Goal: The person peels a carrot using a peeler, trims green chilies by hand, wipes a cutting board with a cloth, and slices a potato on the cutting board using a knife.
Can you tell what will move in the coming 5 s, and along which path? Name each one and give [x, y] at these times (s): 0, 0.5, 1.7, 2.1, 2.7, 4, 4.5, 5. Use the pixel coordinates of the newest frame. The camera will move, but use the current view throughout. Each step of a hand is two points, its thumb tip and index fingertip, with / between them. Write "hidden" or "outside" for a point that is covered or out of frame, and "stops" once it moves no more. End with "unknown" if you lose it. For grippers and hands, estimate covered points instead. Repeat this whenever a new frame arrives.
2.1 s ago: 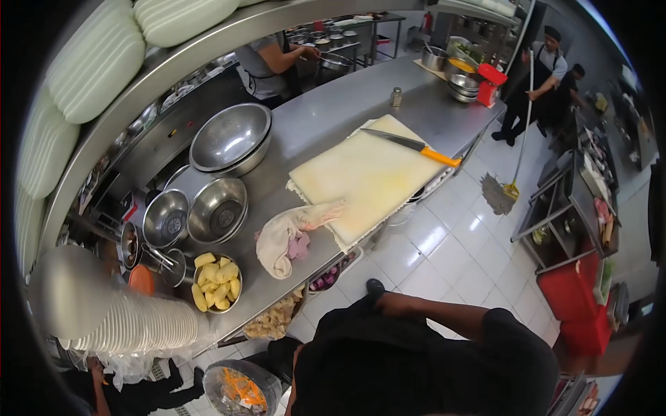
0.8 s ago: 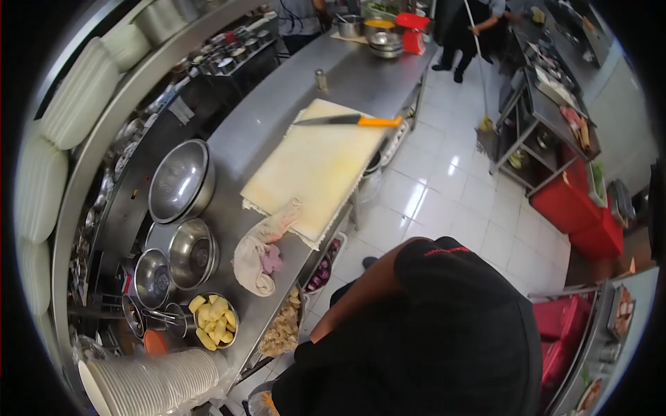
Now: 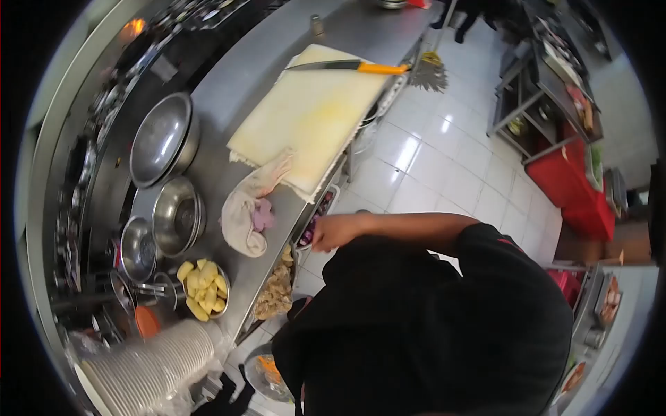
knife with orange handle: [349, 66] [349, 66] [336, 69] [340, 68] [327, 66] [342, 66] stops
white cloth: [246, 204] [246, 204] [221, 203] [203, 195] [221, 218] [209, 246] [195, 273] [195, 273]
pink rag: [262, 214] [262, 214] [262, 214] [262, 214] [251, 216] [219, 285] stops
steel bowl of peeled potatoes: [205, 289] [205, 289] [205, 289] [205, 289] [205, 289] [226, 335] [246, 251] [233, 221]
left hand: [315, 301]/[320, 298] [330, 298]/[345, 298] [198, 196]/[189, 197] [177, 198]/[164, 199] [241, 232]/[221, 240] [252, 357]/[242, 352] [262, 276]/[256, 281] [270, 252]/[270, 257]
right hand: [318, 251]/[321, 250] [332, 229]/[332, 230] [366, 77]/[359, 65] [364, 75]/[360, 64] [345, 75]/[340, 65] [217, 288]/[198, 279] [321, 129]/[306, 124] [384, 78]/[377, 73]

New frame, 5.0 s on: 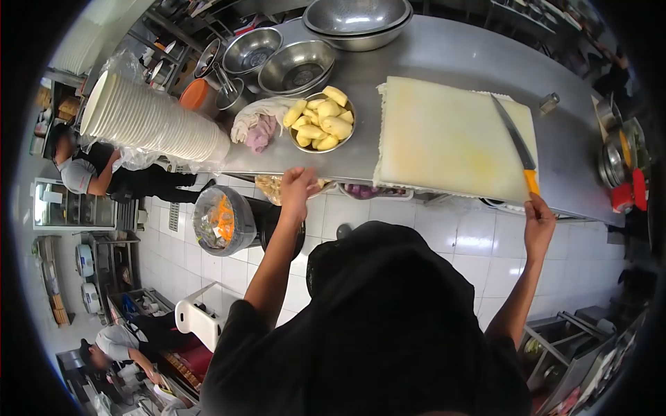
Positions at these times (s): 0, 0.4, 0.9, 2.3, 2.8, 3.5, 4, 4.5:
knife with orange handle: [521, 150] [521, 150] [521, 150] [521, 150] [521, 150] [524, 157] [486, 181] [440, 182]
peeled potato piece: hidden hidden hidden [302, 131] [296, 141] [412, 135] [411, 153] [416, 156]
left hand: [312, 170]/[308, 171] [310, 231]/[311, 231] [303, 246]/[322, 254] [313, 145]/[309, 121] [287, 143]/[295, 133] [413, 140]/[413, 129] [408, 166]/[407, 153] [414, 154]/[415, 145]
right hand: [527, 203]/[529, 193] [579, 264]/[579, 252] [419, 260]/[415, 255] [536, 193]/[541, 184] [538, 190]/[545, 180] [529, 188]/[537, 169] [485, 204]/[488, 193] [442, 202]/[450, 186]

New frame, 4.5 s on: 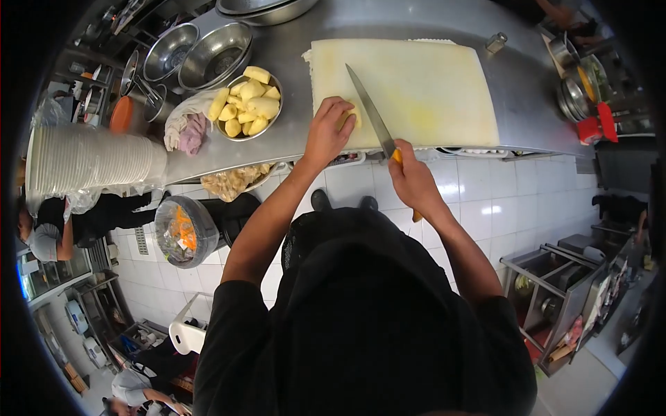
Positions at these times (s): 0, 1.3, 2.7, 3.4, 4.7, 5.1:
knife with orange handle: [385, 140] [365, 114] [362, 111] [361, 111] [370, 127] [363, 110]
right hand: [392, 162]/[397, 142] [372, 144]/[374, 107] [366, 136]/[368, 99] [367, 140]/[368, 102] [377, 150]/[378, 112] [371, 135]/[370, 98]

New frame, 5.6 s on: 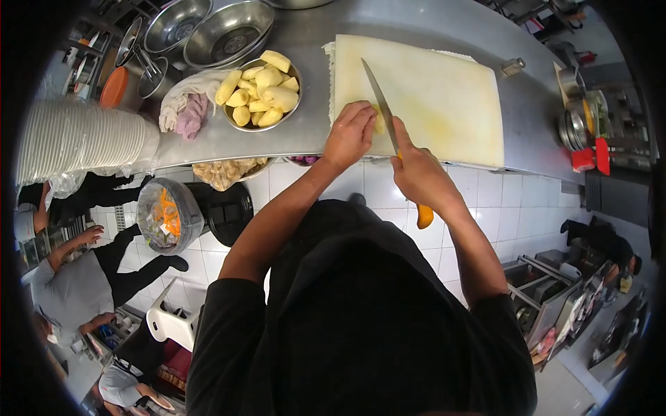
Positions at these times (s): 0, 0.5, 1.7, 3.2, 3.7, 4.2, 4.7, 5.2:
knife with orange handle: [393, 136] [391, 127] [385, 118] [389, 121] [388, 119] [391, 128] [382, 117] [394, 142]
left hand: [372, 118]/[374, 112] [372, 118]/[374, 112] [381, 130]/[379, 111] [371, 116]/[371, 110] [371, 113]/[370, 108] stops
right hand: [397, 160]/[402, 120] [397, 151]/[401, 113] [391, 150]/[396, 108] [392, 144]/[398, 109] [394, 145]/[399, 108] [394, 151]/[398, 110] [385, 146]/[391, 107] [401, 169]/[405, 127]

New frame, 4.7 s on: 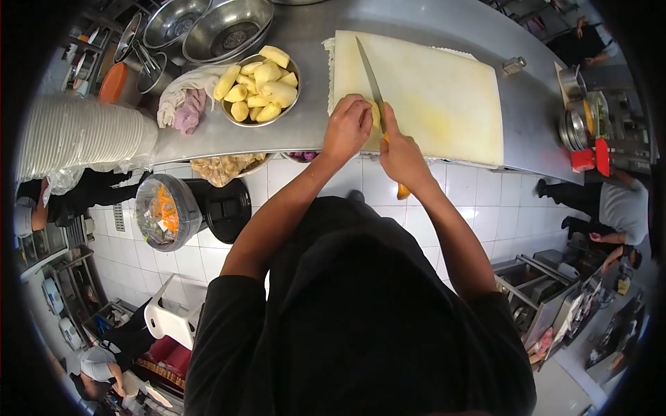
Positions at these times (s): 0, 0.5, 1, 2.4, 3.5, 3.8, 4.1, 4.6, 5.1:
knife with orange handle: [381, 113] [393, 138] [391, 131] [388, 128] [384, 125] [378, 107] [391, 134] [381, 117] [391, 137]
right hand: [384, 142]/[390, 104] [400, 165]/[404, 124] [396, 155]/[400, 113] [394, 152]/[399, 113] [388, 151]/[393, 110] [384, 133]/[389, 95] [396, 157]/[400, 117] [384, 147]/[391, 109] [397, 164]/[400, 127]

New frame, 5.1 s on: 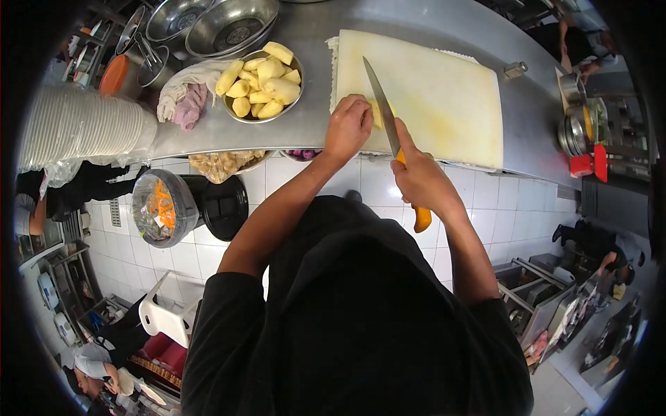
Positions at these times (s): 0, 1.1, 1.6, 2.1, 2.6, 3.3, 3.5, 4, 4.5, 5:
knife with orange handle: [393, 137] [390, 128] [385, 124] [390, 128] [390, 130] [390, 131] [389, 131] [383, 121] [387, 126] [386, 127]
right hand: [399, 164]/[403, 128] [395, 154]/[399, 116] [388, 151]/[395, 111] [395, 153]/[399, 115] [394, 155]/[398, 115] [395, 157]/[399, 118] [394, 155]/[398, 116] [385, 148]/[391, 108] [391, 152]/[396, 112] [389, 151]/[395, 111]

